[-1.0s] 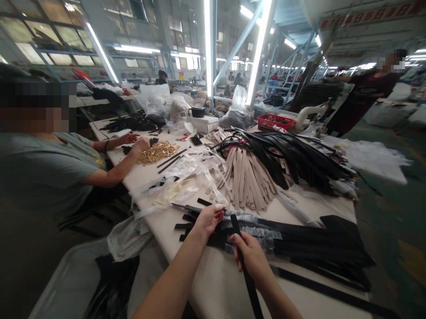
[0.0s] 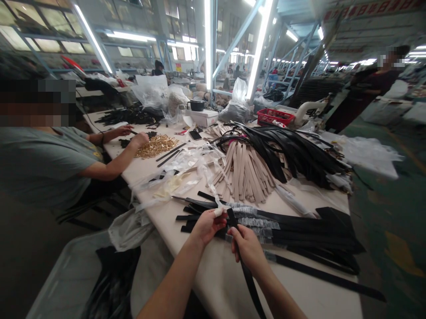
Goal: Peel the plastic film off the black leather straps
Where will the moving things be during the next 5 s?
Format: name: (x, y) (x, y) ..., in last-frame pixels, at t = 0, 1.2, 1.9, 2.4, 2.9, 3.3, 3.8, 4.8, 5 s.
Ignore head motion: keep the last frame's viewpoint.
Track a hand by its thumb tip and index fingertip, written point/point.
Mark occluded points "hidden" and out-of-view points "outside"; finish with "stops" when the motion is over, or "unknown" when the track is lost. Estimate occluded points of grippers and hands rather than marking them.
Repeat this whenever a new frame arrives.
black leather strap: (246, 271) (233, 266) (233, 267) (237, 279) (236, 274) (236, 276) (240, 274) stops
clear plastic film sleeve: (212, 187) (214, 209) (213, 215) (222, 229) (227, 224) (221, 221) (222, 225) (228, 217) (229, 221)
left hand: (223, 210)/(225, 212) (215, 221)/(220, 231) (225, 235)/(232, 242) (228, 240)/(239, 251) (232, 240)/(242, 250) (234, 246)/(241, 253) (230, 237)/(237, 240) (235, 241)/(241, 247) (232, 242)/(240, 248)
right hand: (232, 227)/(229, 235) (227, 250)/(224, 262) (234, 261)/(227, 273) (234, 268)/(230, 281) (236, 264)/(231, 278) (235, 267)/(230, 279) (240, 275)/(232, 289) (242, 264)/(236, 281) (241, 268)/(236, 285)

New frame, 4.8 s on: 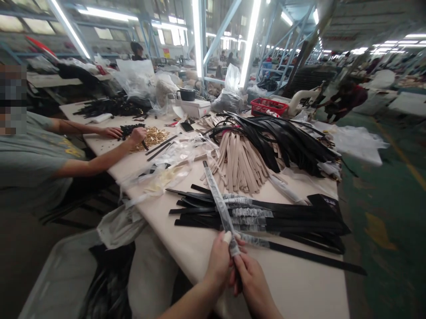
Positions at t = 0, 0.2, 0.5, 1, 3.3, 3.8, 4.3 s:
black leather strap: (236, 261) (236, 264) (234, 265) (224, 258) hidden hidden hidden
clear plastic film sleeve: (222, 209) (222, 213) (218, 210) (205, 204) hidden hidden hidden
clear plastic film sleeve: hidden hidden hidden hidden hidden (207, 161) (206, 175)
left hand: (229, 233)/(235, 238) (225, 234)/(234, 239) (227, 227)/(230, 226) (195, 193)/(206, 194) (231, 204)/(231, 192) (223, 177)/(220, 177) (212, 191)/(214, 194)
right hand: (236, 254)/(231, 271) (235, 259)/(230, 275) (240, 233)/(234, 238) (212, 224)/(209, 230) unknown

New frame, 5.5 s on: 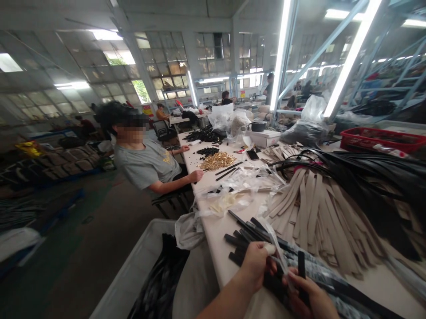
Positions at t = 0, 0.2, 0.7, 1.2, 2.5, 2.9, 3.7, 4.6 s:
black leather strap: (303, 288) (298, 279) outside outside outside outside outside outside
clear plastic film sleeve: (276, 246) (270, 241) (278, 244) (272, 253) (274, 247) (278, 260) (276, 253) (286, 266)
left hand: (276, 248)/(279, 256) (277, 254)/(277, 258) (283, 262)/(283, 264) (281, 267)/(279, 271) (283, 288)/(283, 285) (276, 268)/(278, 270) (289, 270)/(290, 276) (295, 287)/(299, 304)
right hand: (287, 270)/(284, 283) (279, 271)/(280, 267) (282, 275)/(284, 274) (285, 287)/(284, 297) (286, 298)/(286, 295) (287, 296)/(292, 302) (305, 314)/outside outside

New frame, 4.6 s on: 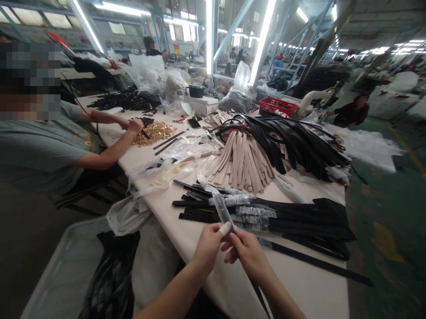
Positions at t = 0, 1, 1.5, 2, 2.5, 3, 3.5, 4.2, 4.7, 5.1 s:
black leather strap: (248, 270) (242, 269) (241, 268) (235, 266) (234, 262) (230, 261) (237, 271) (233, 252) (230, 251) (230, 261)
clear plastic film sleeve: (220, 207) (217, 207) (217, 210) (217, 209) (212, 205) (218, 210) (225, 229) (221, 202) (219, 207) (217, 214)
left hand: (226, 218)/(229, 227) (233, 233)/(239, 241) (229, 226)/(237, 236) (225, 224)/(231, 232) (226, 218)/(229, 225) (224, 220)/(230, 227) (229, 224)/(234, 225) (227, 189)/(225, 182) (215, 218)/(214, 223) (226, 229)/(232, 239)
right hand: (231, 236)/(227, 246) (234, 256)/(229, 267) (235, 257)/(230, 270) (233, 260)/(229, 279) (234, 261)/(227, 281) (230, 256)/(223, 272) (244, 281)/(233, 283) (233, 270)/(223, 281) (231, 247)/(222, 258) (232, 269)/(224, 287)

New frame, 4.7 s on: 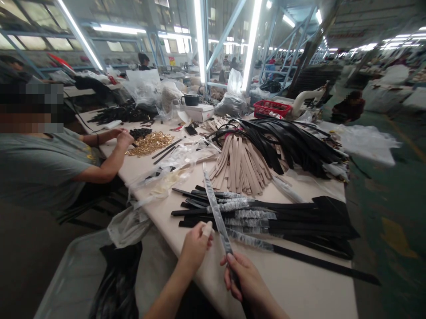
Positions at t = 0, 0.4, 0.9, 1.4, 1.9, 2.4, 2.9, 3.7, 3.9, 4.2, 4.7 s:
black leather strap: (230, 256) (231, 266) (235, 269) (236, 266) (233, 266) (224, 272) (206, 270) (236, 259) (260, 260) (273, 256) (278, 218)
clear plastic film sleeve: (217, 213) (215, 220) (221, 219) (224, 217) (221, 224) (220, 235) (206, 266) (221, 231) (238, 232) (243, 228) (266, 217)
left hand: (213, 223)/(213, 229) (224, 234)/(231, 243) (230, 245)/(237, 253) (235, 247)/(241, 255) (222, 223)/(227, 226) (221, 248)/(227, 252) (208, 194)/(212, 197) (209, 207)/(213, 204) (216, 220)/(204, 208) (253, 244)/(263, 250) (237, 223)/(238, 206)
right hand: (229, 252)/(221, 264) (231, 275)/(226, 294) (235, 268)/(231, 284) (236, 266)/(230, 286) (233, 274)/(226, 291) (218, 182)/(218, 190) (199, 183)/(201, 186) (236, 262)/(240, 269) (261, 261)/(260, 273) (284, 265)/(289, 284) (326, 197)/(322, 200)

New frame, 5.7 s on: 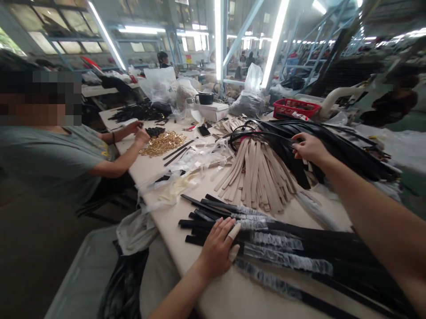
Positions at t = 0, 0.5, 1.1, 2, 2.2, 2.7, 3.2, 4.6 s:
black leather strap: (300, 144) (303, 188) (312, 315) (261, 309) (262, 311) outside outside (250, 314)
clear plastic film sleeve: hidden (208, 176) (222, 189) (227, 225) (233, 227) (221, 220) (224, 221) (227, 241)
left hand: (237, 246)/(242, 226) (211, 190)/(211, 182) (229, 200)/(230, 204) (231, 245)/(232, 244) (238, 250)/(236, 247) (229, 230)/(231, 232) (233, 232)/(235, 233) (242, 283)/(245, 300)

